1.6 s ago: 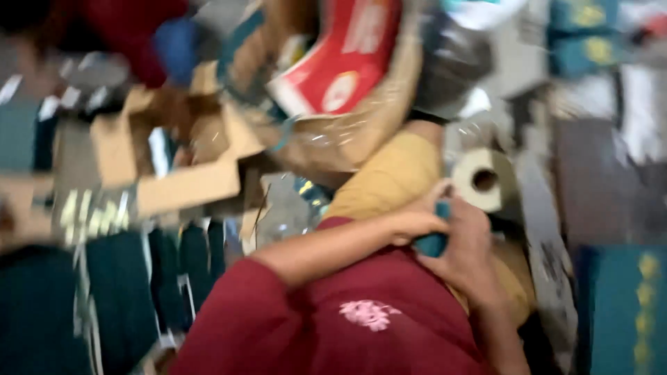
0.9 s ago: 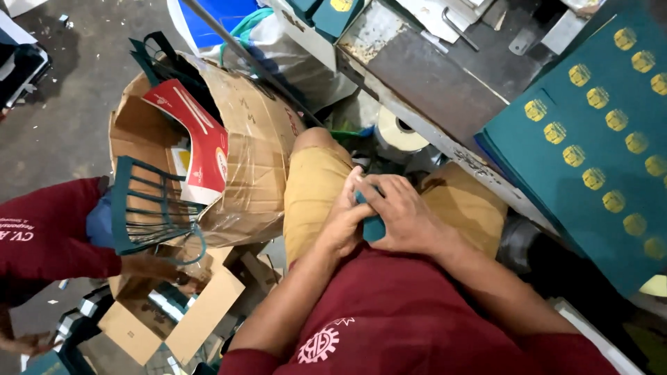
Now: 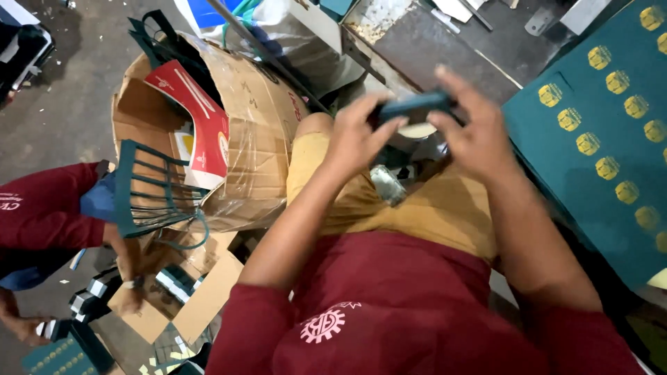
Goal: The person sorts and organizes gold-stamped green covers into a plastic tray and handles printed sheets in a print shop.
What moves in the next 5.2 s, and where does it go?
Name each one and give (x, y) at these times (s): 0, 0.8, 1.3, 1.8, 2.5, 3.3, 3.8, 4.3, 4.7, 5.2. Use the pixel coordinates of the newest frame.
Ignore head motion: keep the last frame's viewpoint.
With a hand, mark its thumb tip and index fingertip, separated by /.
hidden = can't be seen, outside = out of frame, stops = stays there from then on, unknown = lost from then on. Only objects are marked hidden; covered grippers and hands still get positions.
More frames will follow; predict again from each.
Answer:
thick stack of green gold-stamped cards: (415, 106) (423, 46) (421, 47) outside outside outside outside outside stops
stack of large green gold-stamped sheets: (604, 135) (604, 135) (604, 135) (604, 135) (604, 135) (604, 135) (604, 135) (604, 135) (604, 135) (643, 142)
left hand: (403, 122)/(394, 96) (404, 62)/(399, 22) (403, 60)/(401, 33) (323, 9)/outside outside outside outside outside (461, 69)/(458, 52) (555, 82)/(566, 36)
right hand: (429, 120)/(436, 77) (443, 62)/(449, 18) (453, 51)/(451, 21) (562, 71)/(579, 52) (550, 99)/(553, 84) (541, 100)/(544, 85) (543, 102)/(547, 88) (554, 94)/(567, 78) (565, 91)/(581, 74) outside

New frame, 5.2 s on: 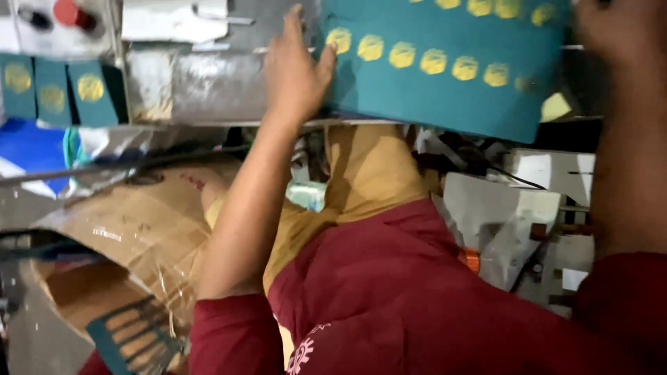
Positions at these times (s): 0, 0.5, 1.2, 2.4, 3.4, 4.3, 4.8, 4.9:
thin stack of green gold-stamped cards: (507, 15) (507, 15) (507, 15) (507, 15) (507, 15) (454, 84) (438, 78) (445, 70)
stack of large green gold-stamped sheets: (443, 47) (446, 24) (436, 20) (451, 44) (428, 47) (427, 53) (414, 29) (413, 29)
left hand: (332, 49)/(296, 8) (354, 14)/outside (349, 30)/(316, 12) (366, 18)/(339, 29) (333, 30)/(333, 39) (335, 35)/(327, 51) (329, 18)/(311, 32) (324, 15)/(309, 35)
right hand: (577, 8)/outside (532, 38)/(556, 15) (529, 39)/(543, 39) (561, 16)/(551, 25) (528, 23)/(518, 36) (450, 123)/(448, 60) (447, 113)/(435, 40) (447, 111)/(435, 37)

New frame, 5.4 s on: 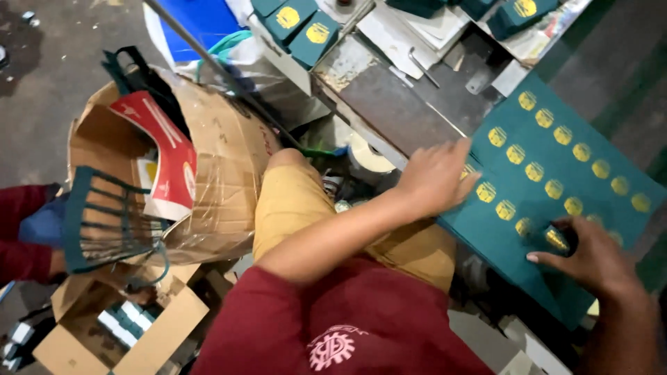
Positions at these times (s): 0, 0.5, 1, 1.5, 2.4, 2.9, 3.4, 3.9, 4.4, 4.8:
thin stack of green gold-stamped cards: (558, 239) (577, 256) (351, 255) (345, 263) (334, 265) (347, 256) (351, 257) (338, 253) (328, 242) (310, 239)
stack of large green gold-stamped sheets: (548, 193) (523, 196) stops
left hand: (476, 177)/(462, 146) (410, 223)/(406, 209) (416, 234)/(409, 263) (414, 232)/(421, 257) (412, 223)/(425, 234) (411, 223)/(422, 229) (411, 224)/(420, 240) (408, 224)/(413, 230) (399, 220)/(398, 200) (397, 202)/(392, 184)
right hand: (531, 258)/(559, 226) (569, 264)/(590, 243) (406, 255)/(411, 222) (420, 249)/(416, 210) (426, 238)/(424, 187) (415, 226)/(417, 203) (441, 223)/(435, 215) (416, 242)/(408, 209) (412, 234)/(410, 212) (402, 222)/(393, 211)

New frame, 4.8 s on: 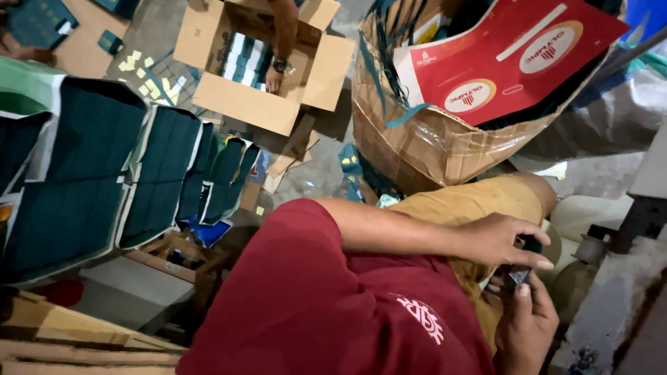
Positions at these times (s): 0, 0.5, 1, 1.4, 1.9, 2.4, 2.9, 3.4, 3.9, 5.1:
thin stack of green gold-stamped cards: (523, 260) (528, 262) (519, 269) (521, 268) (505, 285) (494, 296) (507, 246) (512, 238) (524, 231) outside
left hand: (542, 269)/(547, 247) (546, 277)/(560, 240) (544, 274)/(559, 248) (519, 255)/(526, 246) (529, 281)/(504, 279) (496, 305)/(480, 302) (491, 267)/(509, 249) (487, 240)/(498, 238) (486, 220)/(488, 225) (481, 212)/(488, 213)
right hand: (523, 286)/(521, 267) (518, 286)/(525, 265) (508, 285)/(526, 270) (504, 288)/(546, 276) (519, 300)/(523, 294) (509, 304)/(513, 295) (508, 256)/(530, 237) (538, 245)/(539, 238) (567, 256)/(572, 247) outside

